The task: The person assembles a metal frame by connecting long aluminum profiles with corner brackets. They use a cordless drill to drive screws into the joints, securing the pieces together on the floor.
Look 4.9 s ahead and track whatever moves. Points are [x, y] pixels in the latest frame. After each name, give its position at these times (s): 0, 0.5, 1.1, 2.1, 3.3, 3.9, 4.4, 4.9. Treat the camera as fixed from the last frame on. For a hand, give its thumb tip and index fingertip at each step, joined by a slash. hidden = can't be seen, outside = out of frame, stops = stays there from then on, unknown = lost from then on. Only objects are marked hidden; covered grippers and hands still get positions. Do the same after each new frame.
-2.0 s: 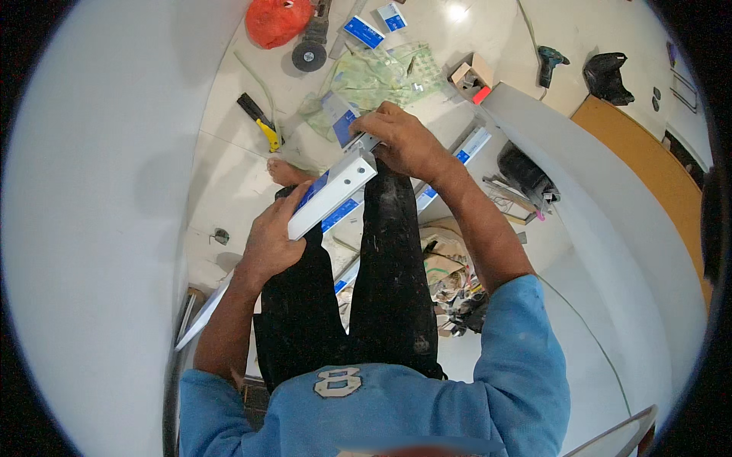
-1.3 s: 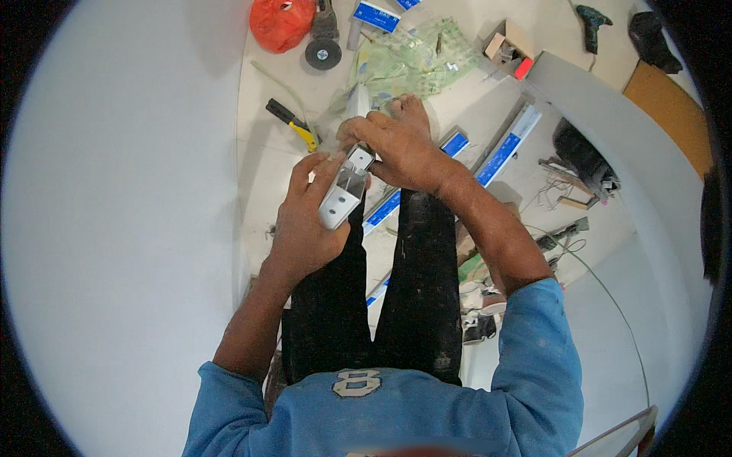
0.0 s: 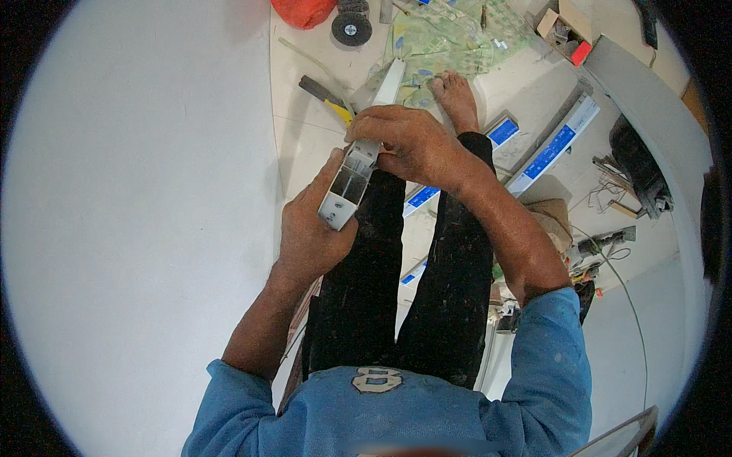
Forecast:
long aluminum frame profile with blue labels: [335, 211] [346, 210] [359, 216] [294, 277] [310, 261] [309, 245] [306, 248] [301, 246]
short aluminum profile with blue labels: [387, 91] [384, 96] [387, 95] [387, 123] [390, 114] [402, 120] [398, 122] [390, 121]
black and gray cordless drill: hidden hidden hidden hidden outside outside outside [482, 5]
left hand: [347, 216]/[338, 151] [352, 214]/[348, 155] [358, 220]/[356, 156] [384, 217]/[369, 160] [392, 217]/[379, 159] [387, 274]/[379, 194] [379, 273]/[370, 197] [384, 258]/[362, 188]
right hand: [374, 160]/[351, 135] [383, 169]/[353, 133] [385, 163]/[364, 142] [415, 188]/[414, 159] [518, 79]/[528, 76] unknown

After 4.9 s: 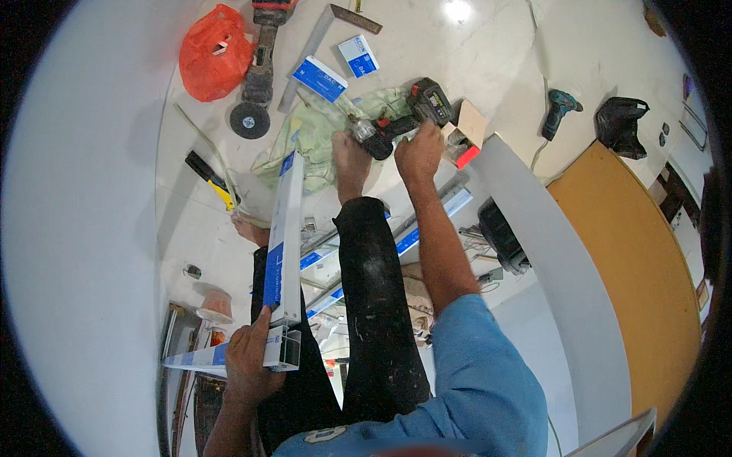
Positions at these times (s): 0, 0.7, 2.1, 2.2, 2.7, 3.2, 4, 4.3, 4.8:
short aluminum profile with blue labels: [284, 238] [283, 245] [287, 255] [288, 254] [286, 256] [287, 252] [287, 253] [289, 251] [293, 248]
black and gray cordless drill: [397, 123] [384, 295] [325, 434] [324, 433] [321, 433] [316, 437] [311, 432] stops
left hand: [285, 358]/[262, 307] [292, 336]/[276, 290] [298, 330]/[279, 287] [299, 330]/[280, 288] [300, 331]/[278, 293] [305, 332]/[278, 289] [303, 330]/[275, 294] stops
right hand: [402, 127]/[411, 120] [407, 257]/[408, 218] [324, 424]/[344, 384] [324, 425]/[343, 385] [323, 429]/[344, 389] [334, 425]/[343, 391] [332, 421]/[341, 387] stops

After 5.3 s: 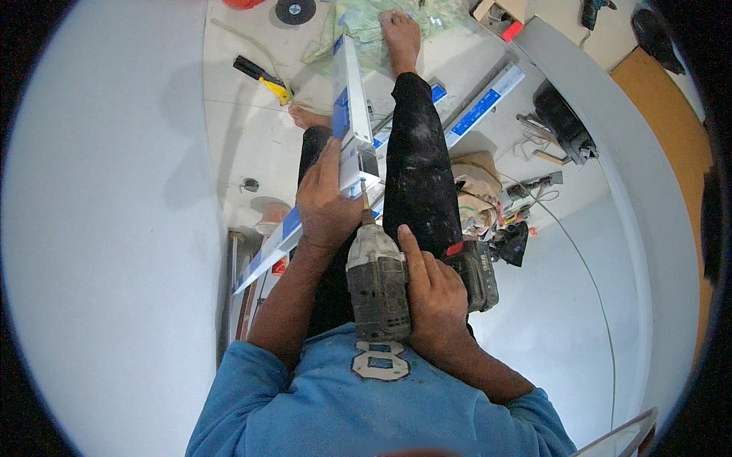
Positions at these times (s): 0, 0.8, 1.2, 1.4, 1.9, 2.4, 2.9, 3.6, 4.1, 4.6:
short aluminum profile with blue labels: [349, 94] [349, 93] [350, 90] [349, 89] [340, 88] [336, 87] [331, 87] [324, 91] stops
black and gray cordless drill: [382, 282] [385, 281] [381, 278] [383, 277] [411, 264] [406, 70] [389, 70] [463, 184] [415, 265] [406, 262]
left hand: [364, 181]/[333, 139] [365, 179]/[336, 137] [366, 176]/[337, 137] [365, 177]/[337, 138] [356, 168]/[331, 133] [352, 170]/[330, 134] [351, 181]/[330, 139] [349, 173]/[326, 132] [354, 167]/[326, 133] [352, 168]/[330, 133]
right hand: [405, 281]/[411, 225] [407, 281]/[415, 220] [406, 280]/[413, 220] [405, 278]/[414, 219] [408, 268]/[436, 204] [362, 93]/[380, 86] [354, 102]/[363, 89] [432, 199]/[445, 150] [408, 281]/[418, 214] [405, 276]/[411, 207]

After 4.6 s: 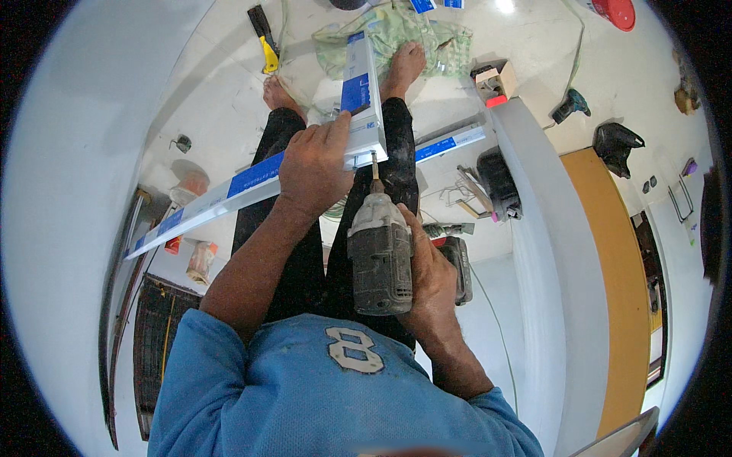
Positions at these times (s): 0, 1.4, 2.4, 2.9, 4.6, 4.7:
black and gray cordless drill: [384, 255] [364, 275] [352, 267] [379, 252] [358, 264] [358, 263]
left hand: [343, 156]/[343, 116] [339, 164]/[335, 127] [341, 157]/[335, 129] stops
right hand: [376, 269]/[405, 207] [362, 284]/[389, 221] [353, 276]/[382, 216] [368, 267]/[405, 204] [364, 268]/[384, 217] [363, 266]/[384, 215]

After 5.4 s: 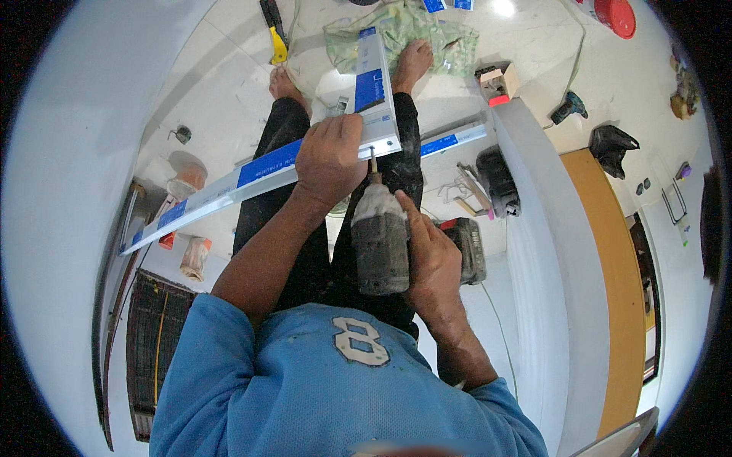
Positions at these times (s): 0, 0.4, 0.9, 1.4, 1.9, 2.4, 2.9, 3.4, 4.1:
long aluminum frame profile with blue labels: [261, 173] [266, 179] [261, 183] [226, 212] [209, 202] [219, 257] [272, 337] [292, 327] [230, 238]
short aluminum profile with blue labels: [372, 74] [372, 78] [371, 86] [375, 86] [439, 63] [658, 150] hidden hidden hidden
black and gray cordless drill: [383, 240] [476, 180] [467, 32] [462, 38] stops
left hand: [361, 147]/[357, 118] [357, 159]/[352, 138] [340, 196]/[331, 157] [289, 193]/[276, 184] [249, 168]/[243, 183] [386, 221]/[359, 171] [458, 354]/[401, 307] [488, 356]/[456, 312] [423, 203]/[421, 169]
right hand: [390, 249]/[404, 193] [442, 192]/[475, 145] [462, 43]/[476, 37] [394, 58]/[398, 57] [439, 68]/[450, 65] [653, 115]/[656, 119] unknown

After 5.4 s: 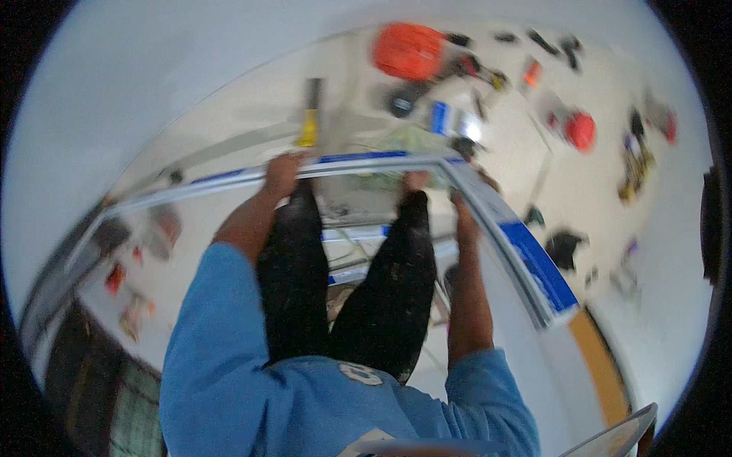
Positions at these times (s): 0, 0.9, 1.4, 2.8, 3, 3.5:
long aluminum frame profile with blue labels: [252, 177] [260, 159] [263, 170] [256, 188] [234, 196] [260, 158]
short aluminum profile with blue labels: [509, 238] [420, 208] [423, 206] [441, 170] [421, 170] [438, 141]
left hand: [294, 173]/[298, 155] [435, 263]/[473, 225] [435, 257]/[461, 232] [433, 179]/[411, 156] [370, 216]/[358, 212] [357, 251]/[360, 262]
right hand: [447, 192]/[463, 180] [398, 172]/[417, 157] [413, 174]/[424, 160] [451, 190]/[450, 164] [454, 180]/[456, 153] [499, 160]/[498, 141]

